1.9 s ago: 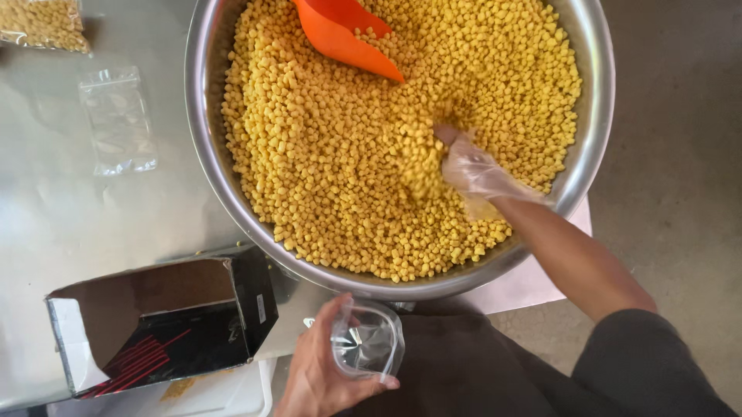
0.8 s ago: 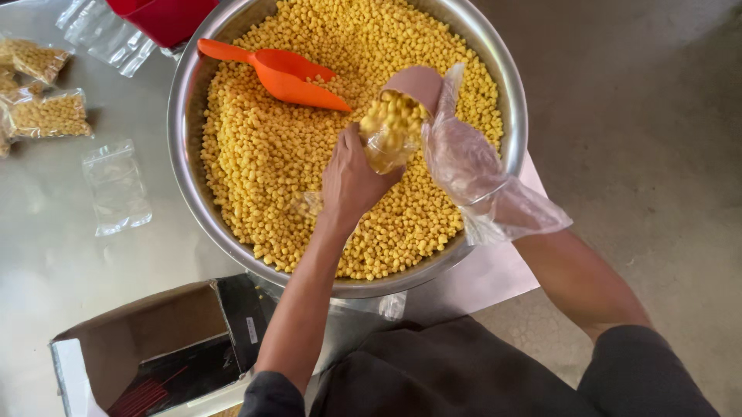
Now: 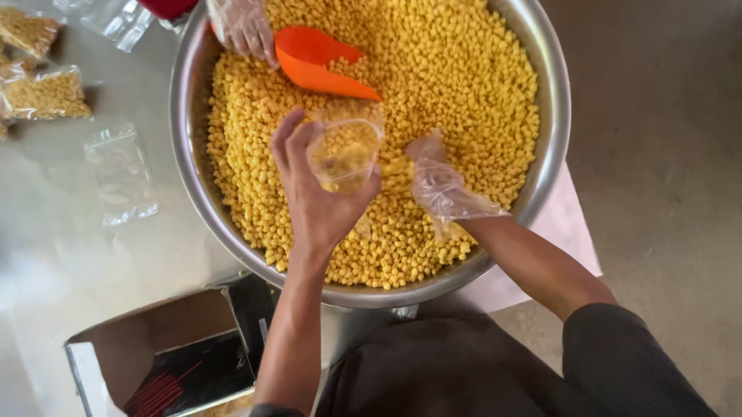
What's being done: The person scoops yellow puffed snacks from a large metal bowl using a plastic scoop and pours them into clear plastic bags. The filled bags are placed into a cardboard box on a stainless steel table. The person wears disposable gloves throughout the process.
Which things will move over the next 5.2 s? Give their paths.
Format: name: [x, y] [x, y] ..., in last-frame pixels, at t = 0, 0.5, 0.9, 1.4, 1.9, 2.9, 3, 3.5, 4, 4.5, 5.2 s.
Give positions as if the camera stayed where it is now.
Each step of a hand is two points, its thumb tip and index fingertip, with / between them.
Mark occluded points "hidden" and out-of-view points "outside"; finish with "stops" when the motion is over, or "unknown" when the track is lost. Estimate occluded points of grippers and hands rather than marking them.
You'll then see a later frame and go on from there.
small brown measuring scoop: [422, 149] [500, 88] [453, 80] [470, 108] [416, 153] [447, 135] [440, 141] [407, 106] [403, 156] [414, 157] [428, 159]
clear plastic zip bag: [345, 156] [402, 159] [417, 142] [373, 167] [368, 179] [368, 205] [363, 206] [389, 163] [347, 219] [358, 245] [366, 220]
left hand: [370, 171]/[316, 127] [415, 182]/[373, 124] [433, 173]/[381, 116] [399, 174]/[345, 127] [390, 192]/[337, 140] [400, 209]/[344, 171] [395, 208]/[319, 172] [411, 182]/[358, 130] [381, 224]/[302, 195] [371, 213]/[343, 198] [392, 232]/[314, 181]
right hand: [424, 146]/[412, 162] [517, 113]/[517, 77] [473, 136]/[523, 64] [465, 147]/[480, 104] [403, 168]/[400, 152] [459, 148]/[458, 132] [453, 157]/[454, 149] [445, 168]/[468, 107] [394, 242]/[392, 180] [399, 199]/[398, 166] [438, 210]/[434, 174]

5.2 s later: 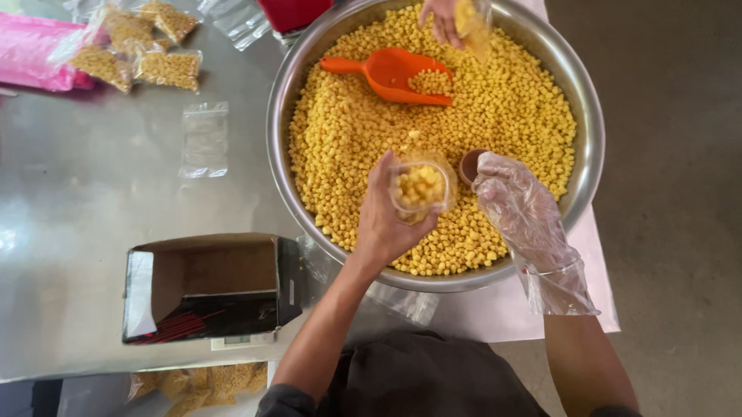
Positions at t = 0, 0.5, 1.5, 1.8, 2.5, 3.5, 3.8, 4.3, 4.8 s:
clear plastic zip bag: [420, 189] [155, 269] [223, 258] [221, 267] [221, 267] [272, 273] [376, 302] [420, 287] [416, 297]
left hand: [435, 211]/[385, 148] [165, 254]/[56, 255] [244, 258]/[167, 246] [160, 284]/[139, 277] [122, 308]/[117, 301] [271, 301]/[269, 290] [370, 321]/[364, 308] [389, 297]/[383, 287] [403, 274]/[397, 265]
right hand: [483, 191]/[484, 165] [477, 215]/[474, 201] [477, 249]/[476, 230] [484, 242]/[480, 228] [483, 243]/[482, 229] [337, 311]/[301, 271] [409, 289]/[374, 260] [449, 278]/[445, 257] [445, 284]/[446, 266]

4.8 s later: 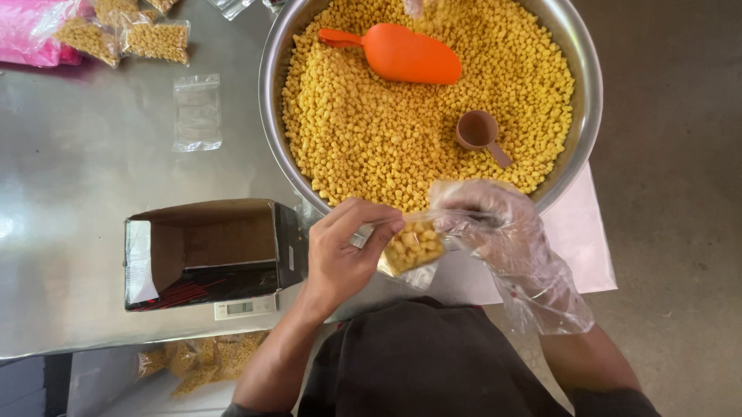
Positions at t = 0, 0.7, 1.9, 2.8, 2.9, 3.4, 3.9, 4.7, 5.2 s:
clear plastic zip bag: [413, 244] [421, 263] [410, 279] [402, 282] [400, 296] [241, 408] hidden hidden hidden
clear plastic zip bag: hidden hidden hidden hidden hidden hidden [378, 254] [410, 279] [395, 288]
left hand: [399, 221]/[393, 211] [413, 234]/[413, 225] [392, 275]/[390, 266] [392, 289]/[353, 292] [389, 304]/[342, 306] [221, 412]/[216, 404] [446, 270]/[415, 239] [422, 289]/[414, 287] [409, 307]/[397, 313]
right hand: [441, 230]/[442, 212] [432, 238]/[438, 227] [433, 264]/[432, 246] [436, 265]/[435, 256] [442, 271]/[441, 263] [358, 335]/[347, 318] [466, 273]/[462, 266] [420, 280]/[425, 289] [411, 307]/[419, 314]

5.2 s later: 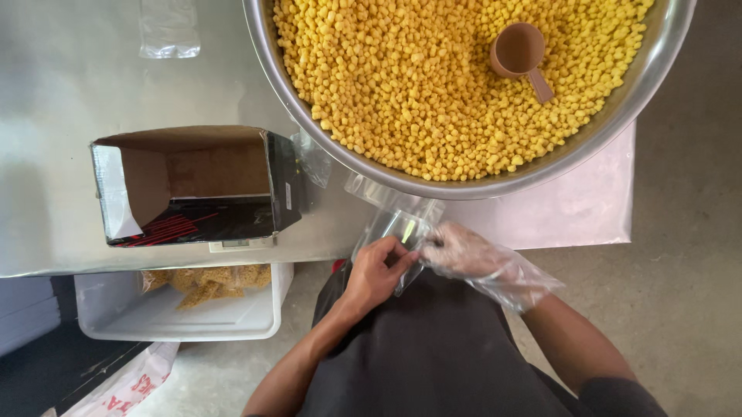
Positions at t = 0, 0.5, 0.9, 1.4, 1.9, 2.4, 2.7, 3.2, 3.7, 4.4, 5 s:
clear plastic zip bag: [400, 232] [394, 221] [387, 217] [392, 206] [377, 180] [387, 100] [451, 52] [392, 191] [419, 210] [428, 244] [414, 233]
left hand: [416, 256]/[402, 260] [417, 238]/[401, 244] [432, 262]/[427, 263] [451, 273]/[448, 267] [437, 253]/[431, 245] [440, 202]/[430, 200] [457, 200]/[449, 202] [407, 200]/[439, 177] [421, 220]/[434, 182] [425, 282]/[450, 203] [427, 249]/[415, 185]
right hand: [417, 256]/[425, 263] [436, 258]/[429, 248] [444, 230]/[433, 229] [440, 228]/[440, 207] [419, 208]/[408, 182] [411, 145]/[409, 106] [431, 60]/[440, 23] [410, 243]/[390, 208] [482, 268]/[456, 233] [478, 283]/[452, 262] [449, 251]/[434, 233]

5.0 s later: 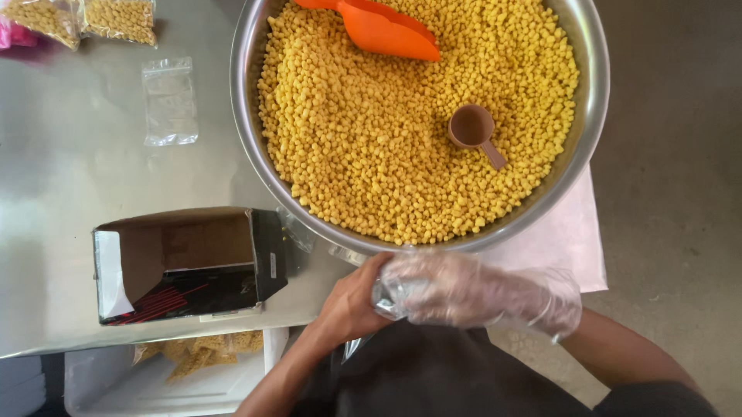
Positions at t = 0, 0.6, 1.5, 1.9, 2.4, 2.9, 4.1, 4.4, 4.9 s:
small brown measuring scoop: [472, 127] [454, 133] [430, 131] [481, 96] [475, 75] [471, 46] [520, 67] [484, 49] [463, 50]
clear plastic zip bag: [392, 295] [371, 290] [361, 206] [404, 142] [426, 121] [427, 103] [418, 113] [436, 115] [427, 104]
left hand: [403, 311]/[387, 250] [381, 315]/[378, 256] [365, 239]/[338, 163] [401, 172]/[383, 108] [427, 146]/[403, 87] [433, 136]/[385, 63] [429, 147]/[395, 65] [447, 143]/[414, 75] [440, 132]/[396, 62]
right hand: [417, 315]/[401, 300] [474, 136]/[478, 135] [419, 141]/[419, 150] [492, 119]/[494, 145] [481, 113]/[537, 52] [480, 101]/[535, 30] [531, 89]/[538, 53] [495, 99]/[552, 16] [484, 109]/[522, 42]

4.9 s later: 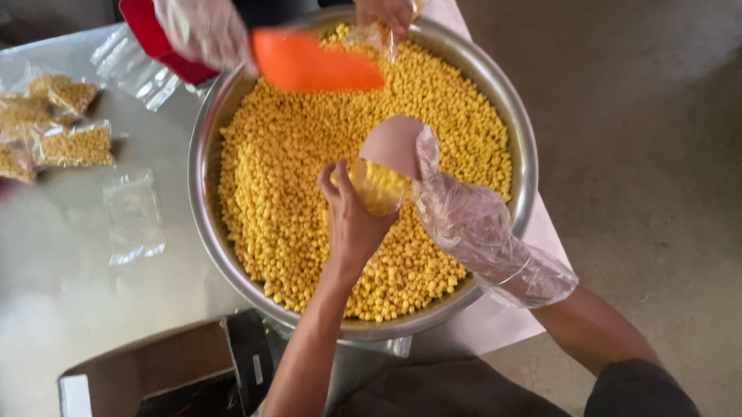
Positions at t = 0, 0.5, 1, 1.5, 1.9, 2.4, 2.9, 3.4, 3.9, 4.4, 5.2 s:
small brown measuring scoop: [394, 148] [425, 201] [434, 161] [432, 161] [418, 201] [408, 221] [412, 215] [408, 221] stops
clear plastic zip bag: [377, 189] [359, 205] [374, 210] [365, 212] [337, 239] [214, 360] [147, 377] [172, 350] [172, 358] stops
left hand: [396, 209]/[341, 158] [380, 222]/[336, 178] [384, 230]/[349, 182] [383, 229]/[320, 180] [366, 248]/[312, 213] [232, 354]/[130, 342] [154, 347]/[84, 368] [195, 331]/[125, 351] [129, 374]/[61, 401] outside [129, 398]/[124, 350]
right hand: [427, 190]/[441, 142] [406, 210]/[413, 189] [451, 181]/[448, 154] [445, 177]/[449, 142] [430, 212]/[428, 189] [420, 226]/[419, 223] [420, 220]/[423, 216] [416, 229]/[422, 223] [420, 228]/[429, 218] [453, 241]/[465, 227] [441, 270]/[450, 257]

